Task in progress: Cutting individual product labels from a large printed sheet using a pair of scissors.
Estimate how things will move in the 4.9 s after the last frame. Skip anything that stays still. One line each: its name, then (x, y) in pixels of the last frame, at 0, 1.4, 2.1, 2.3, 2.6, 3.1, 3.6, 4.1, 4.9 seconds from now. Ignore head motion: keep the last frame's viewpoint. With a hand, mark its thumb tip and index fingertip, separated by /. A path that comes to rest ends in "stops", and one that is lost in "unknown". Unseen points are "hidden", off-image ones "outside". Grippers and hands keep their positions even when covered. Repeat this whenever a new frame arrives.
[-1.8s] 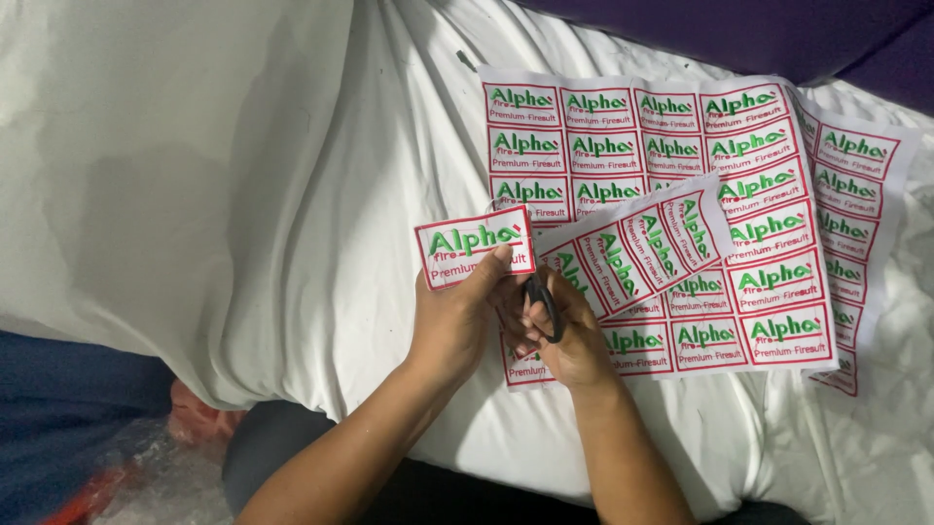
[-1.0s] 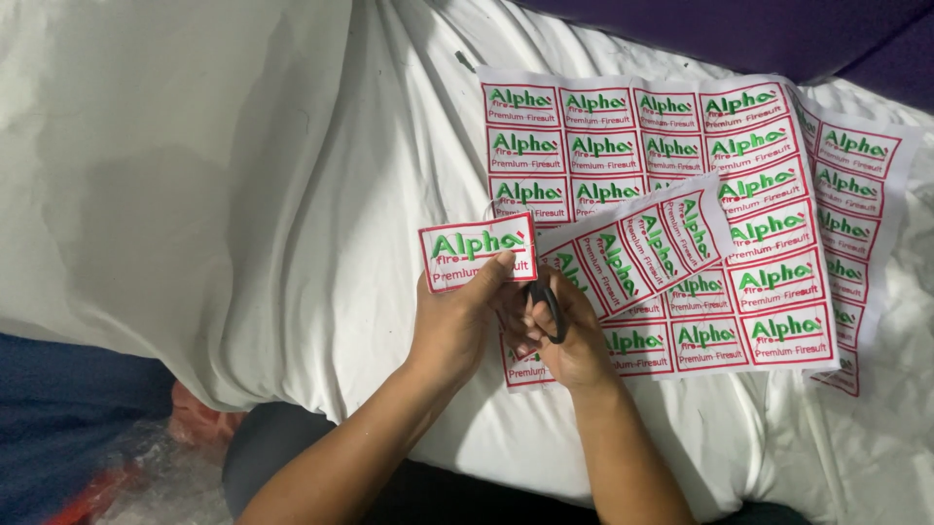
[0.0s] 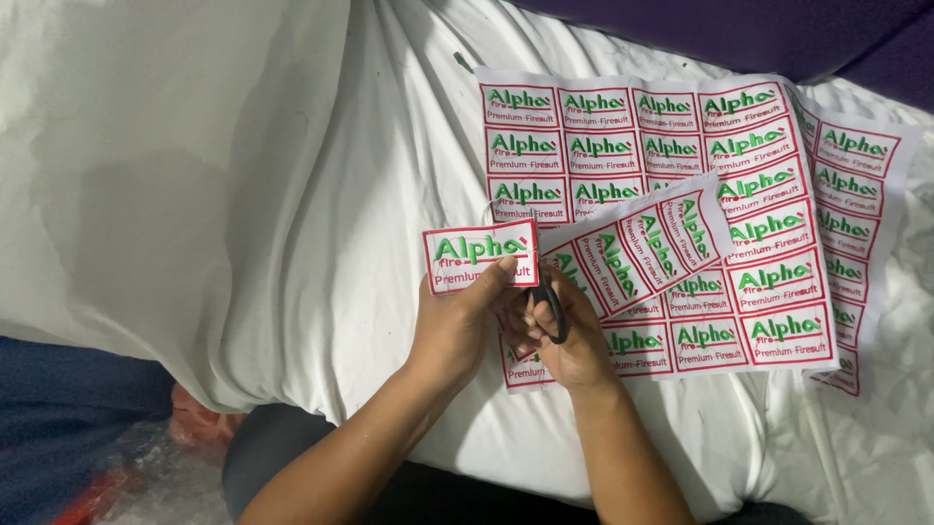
single red-bordered Alpha label: (480, 257) (483, 259) (505, 261) (502, 259) (500, 257) (502, 255) (477, 246) (471, 242) (490, 244)
black-handled scissors: (541, 280) (578, 264) (589, 258) (599, 254) (608, 255) (579, 256) (604, 227) (606, 215) (567, 235)
left hand: (526, 267)/(514, 260) (530, 264)/(519, 256) (536, 271)/(532, 269) (531, 269)/(527, 270) (532, 265)/(529, 266) (532, 265)/(527, 271) (511, 252)/(507, 255) (508, 250)/(502, 247) (526, 256)/(518, 256)
right hand: (541, 300)/(533, 311) (562, 284)/(557, 285) (552, 273)/(588, 268) (565, 269)/(598, 272) (573, 269)/(603, 274) (546, 267)/(579, 279) (562, 244)/(588, 252) (567, 226)/(601, 240) (539, 244)/(574, 259)

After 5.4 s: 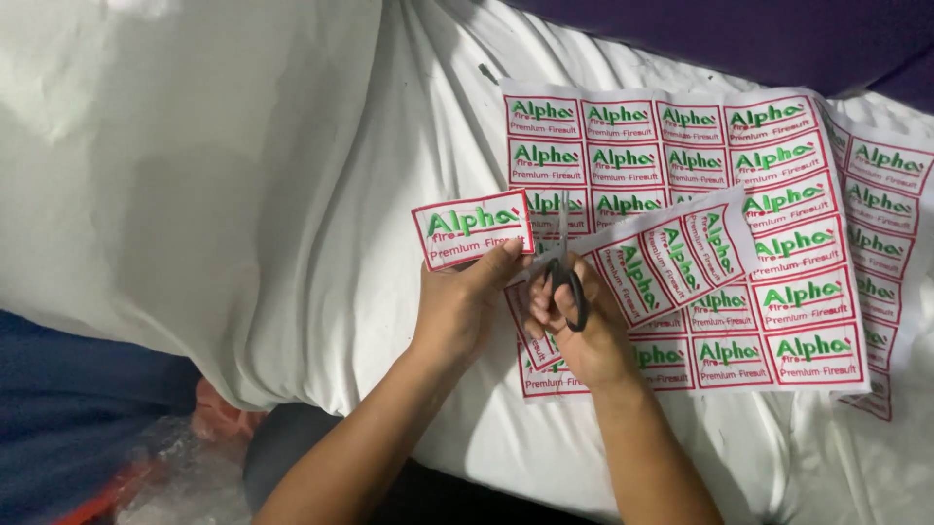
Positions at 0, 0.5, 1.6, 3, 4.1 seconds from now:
single red-bordered Alpha label: (473, 230) (452, 218) (452, 220) (452, 222) (440, 219)
black-handled scissors: (562, 264) (534, 280) (533, 281) (530, 279) (524, 280)
left hand: (533, 242)/(524, 232) (506, 226)/(489, 208) (507, 226)/(487, 209) (507, 225)/(486, 212) (496, 223)/(474, 209)
right hand: (554, 283)/(550, 291) (536, 309)/(521, 309) (529, 312)/(527, 315) (524, 310)/(532, 315) (517, 314)/(535, 319)

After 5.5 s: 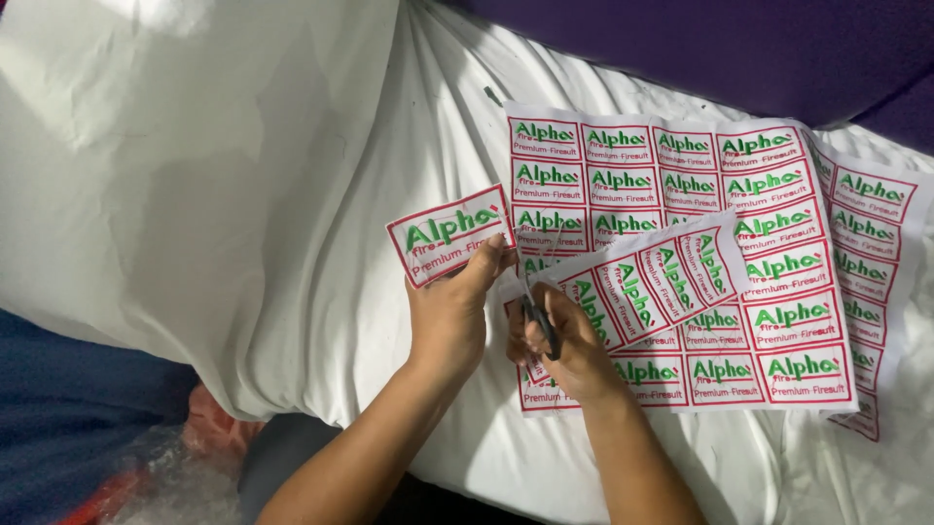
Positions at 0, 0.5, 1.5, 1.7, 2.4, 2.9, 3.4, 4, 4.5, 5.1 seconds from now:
single red-bordered Alpha label: (451, 236) (464, 240) (466, 214) (471, 216) (478, 219) (478, 219) (478, 220) (475, 218) (541, 252) (540, 290)
black-handled scissors: (530, 296) (538, 291) (551, 276) (552, 273) (553, 274) (552, 276) (538, 278) (543, 279) (622, 264) (606, 269)
left hand: (504, 237)/(483, 226) (511, 249)/(490, 233) (490, 237)/(492, 236) (496, 241)/(494, 239) (503, 239)/(502, 238) (501, 241)/(500, 238) (502, 244)/(502, 242) (500, 243)/(500, 242) (557, 286)/(549, 270) (545, 257)/(549, 282)
right hand: (517, 326)/(530, 332) (514, 320)/(531, 322) (549, 299)/(585, 294) (550, 298)/(586, 293) (551, 295)/(585, 295) (551, 294)/(581, 301) (544, 303)/(574, 302) (541, 308)/(575, 304) (582, 284)/(610, 276) (571, 285)/(604, 296)

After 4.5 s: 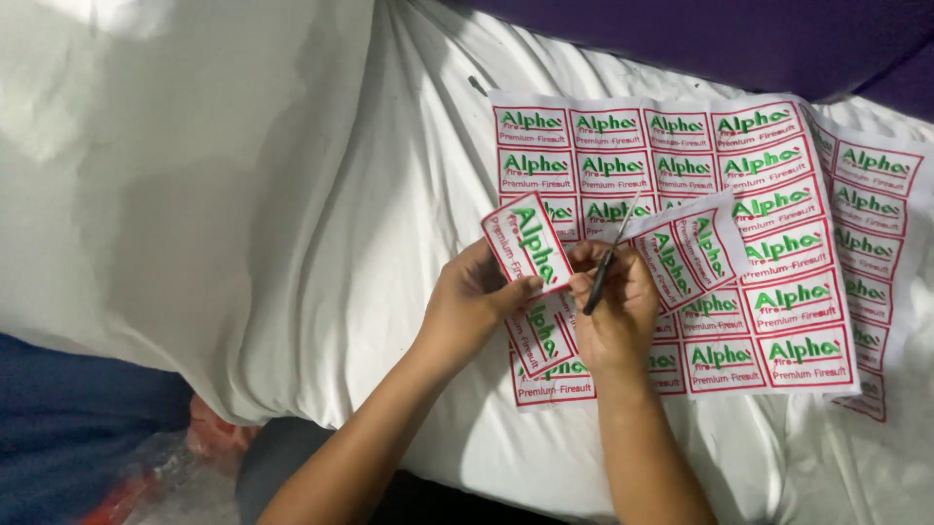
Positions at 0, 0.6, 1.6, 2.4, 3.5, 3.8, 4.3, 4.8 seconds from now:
single red-bordered Alpha label: (527, 245) (525, 285) (525, 253) (452, 227) (449, 233) (450, 232) (449, 232) (457, 238)
black-handled scissors: (610, 254) (594, 260) (590, 257) (529, 292) stops
left hand: (543, 279)/(536, 263) (528, 250)/(534, 276) (567, 278)/(557, 276) (502, 233)/(478, 214) (493, 235)/(475, 219) (492, 236)/(473, 218) (495, 233)/(475, 216) (504, 244)/(483, 227)
right hand: (571, 276)/(599, 266) (560, 277)/(593, 287) (560, 273)/(588, 283) (529, 324)/(516, 323) (519, 325)/(523, 332) (514, 324)/(524, 332) stops

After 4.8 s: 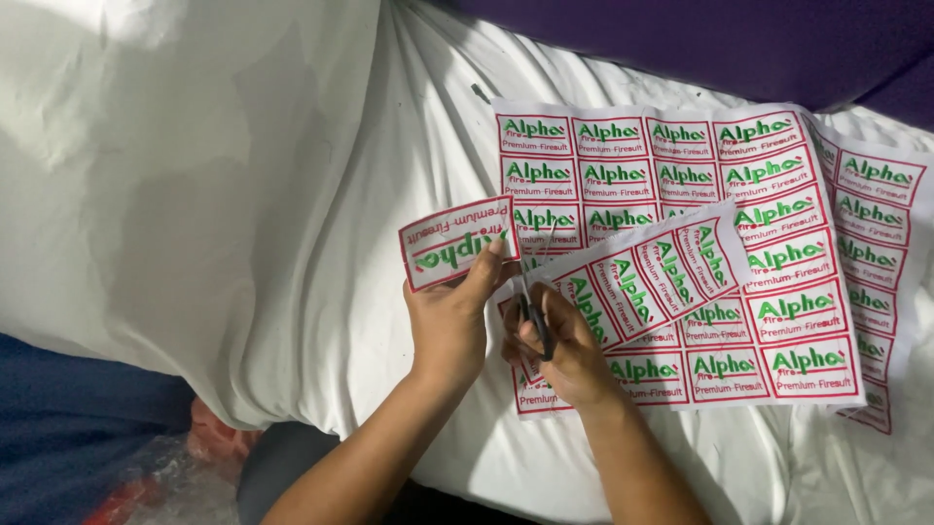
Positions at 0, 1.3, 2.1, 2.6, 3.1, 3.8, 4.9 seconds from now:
single red-bordered Alpha label: (460, 244) (465, 248) (469, 248) (473, 252) (500, 265) (493, 277) (473, 274)
black-handled scissors: (528, 299) (532, 298) (537, 298) (537, 294) (595, 268) (554, 276) (531, 301)
left hand: (506, 249)/(486, 233) (503, 258)/(484, 240) (515, 255)/(495, 237) (506, 267)/(488, 248) (550, 269)/(527, 258) (508, 280)/(524, 240) (506, 241)/(506, 250)
right hand: (517, 322)/(528, 334) (525, 320)/(529, 331) (530, 317)/(528, 330) (526, 318)/(532, 334) (563, 291)/(580, 291) (531, 294)/(568, 301) (534, 328)/(523, 328)

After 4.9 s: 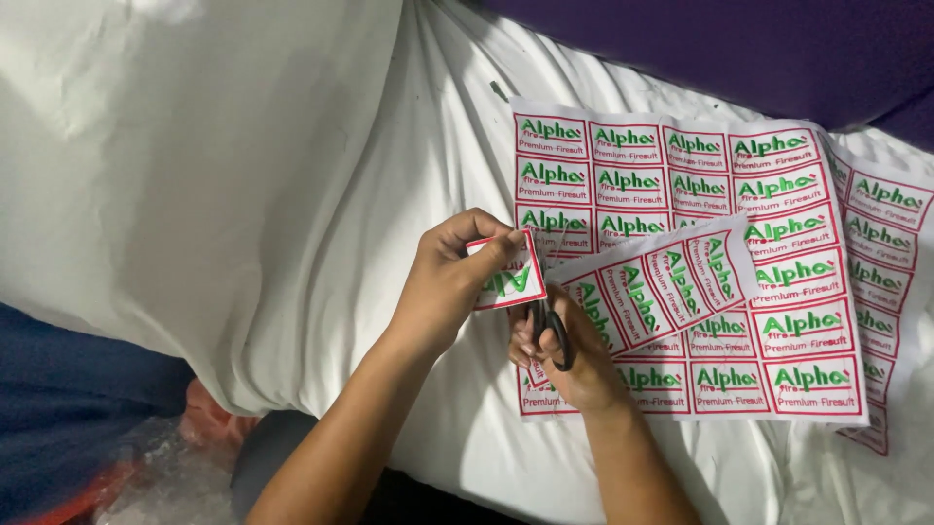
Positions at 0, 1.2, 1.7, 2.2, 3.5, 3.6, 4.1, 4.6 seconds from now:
single red-bordered Alpha label: (489, 273) (487, 279) (486, 278) (489, 281) (559, 311) (552, 305) (536, 297) (516, 285)
black-handled scissors: (544, 303) (539, 305) (538, 304) (542, 306) (640, 266) (637, 266) (580, 276) (570, 285)
left hand: (525, 241)/(523, 250) (525, 248)/(517, 259) (524, 249)/(517, 258) (526, 253)/(519, 262) (568, 302)/(569, 281) (568, 292)/(567, 275) (560, 264)/(557, 257) (534, 243)/(531, 249)
right hand: (548, 330)/(533, 330) (541, 336)/(534, 340) (536, 336)/(538, 341) (540, 334)/(537, 339) (608, 277)/(627, 293) (605, 277)/(624, 290) (553, 297)/(585, 304) (559, 307)/(557, 304)

